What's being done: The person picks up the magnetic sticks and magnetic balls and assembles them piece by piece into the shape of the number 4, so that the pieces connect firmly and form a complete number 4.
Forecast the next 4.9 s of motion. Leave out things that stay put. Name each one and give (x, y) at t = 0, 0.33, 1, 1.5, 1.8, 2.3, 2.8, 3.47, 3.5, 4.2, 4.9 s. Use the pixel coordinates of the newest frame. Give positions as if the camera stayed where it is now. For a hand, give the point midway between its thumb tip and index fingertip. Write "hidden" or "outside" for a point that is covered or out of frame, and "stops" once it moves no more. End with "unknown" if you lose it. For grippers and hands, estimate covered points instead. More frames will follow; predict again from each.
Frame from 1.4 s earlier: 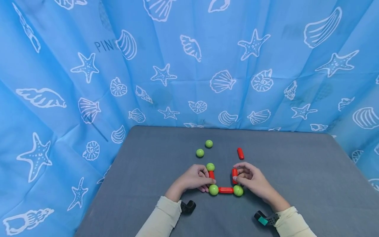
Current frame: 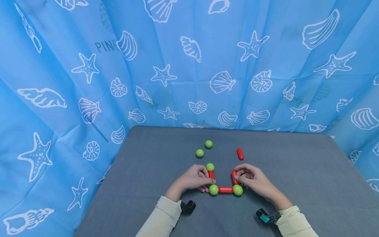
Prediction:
green magnetic ball: (208, 144) (208, 144) (208, 144) (208, 144) (208, 144) (208, 144) (207, 144) (207, 145) (208, 145) (220, 156) (229, 166)
right hand: (239, 173) (239, 173) (238, 167) (232, 154) (227, 148) (217, 141) (211, 140) (211, 144) (211, 144) (223, 155) (231, 166)

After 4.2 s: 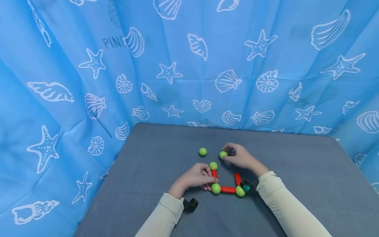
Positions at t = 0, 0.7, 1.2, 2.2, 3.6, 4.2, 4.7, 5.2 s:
red magnetic stick: (243, 152) (243, 152) (243, 152) (243, 152) (243, 152) (243, 153) (243, 154) (246, 165)
green magnetic ball: (223, 155) (232, 165) (236, 168) stops
right hand: (226, 154) (234, 165) (238, 168) (238, 169) (245, 159) (246, 152) (245, 153) (247, 161)

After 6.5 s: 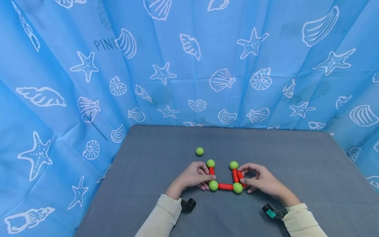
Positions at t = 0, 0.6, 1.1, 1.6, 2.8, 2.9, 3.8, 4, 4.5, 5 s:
red magnetic stick: (235, 176) (235, 172) (235, 166) stops
red magnetic stick: (242, 179) (242, 175) (244, 170) (244, 173) (240, 187) (240, 187) (237, 185) stops
green magnetic ball: (234, 165) (234, 161) (235, 156) stops
magnetic stick and ball assembly: (223, 186) (222, 181) (223, 175) stops
right hand: (243, 175) (244, 171) (247, 166) (247, 167) (243, 181) (243, 181) (241, 181) (242, 179) (242, 169) (242, 171)

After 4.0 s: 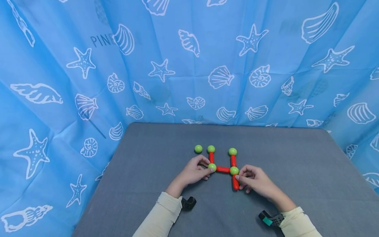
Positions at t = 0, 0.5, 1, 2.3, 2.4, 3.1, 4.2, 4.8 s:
green magnetic ball: (198, 149) (198, 149) (198, 149) (199, 149) (199, 149) (200, 155) (234, 195) (235, 194)
left hand: (216, 168) (216, 167) (214, 166) (204, 148) (204, 148) (206, 155) (241, 196) (243, 194)
right hand: (241, 176) (241, 167) (240, 169) stops

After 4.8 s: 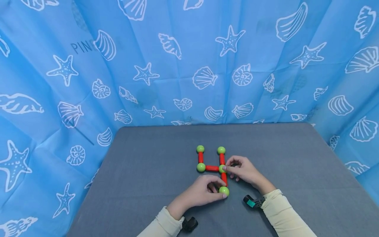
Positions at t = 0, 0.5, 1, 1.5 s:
left hand: (230, 191) (225, 182) (206, 168) (205, 167)

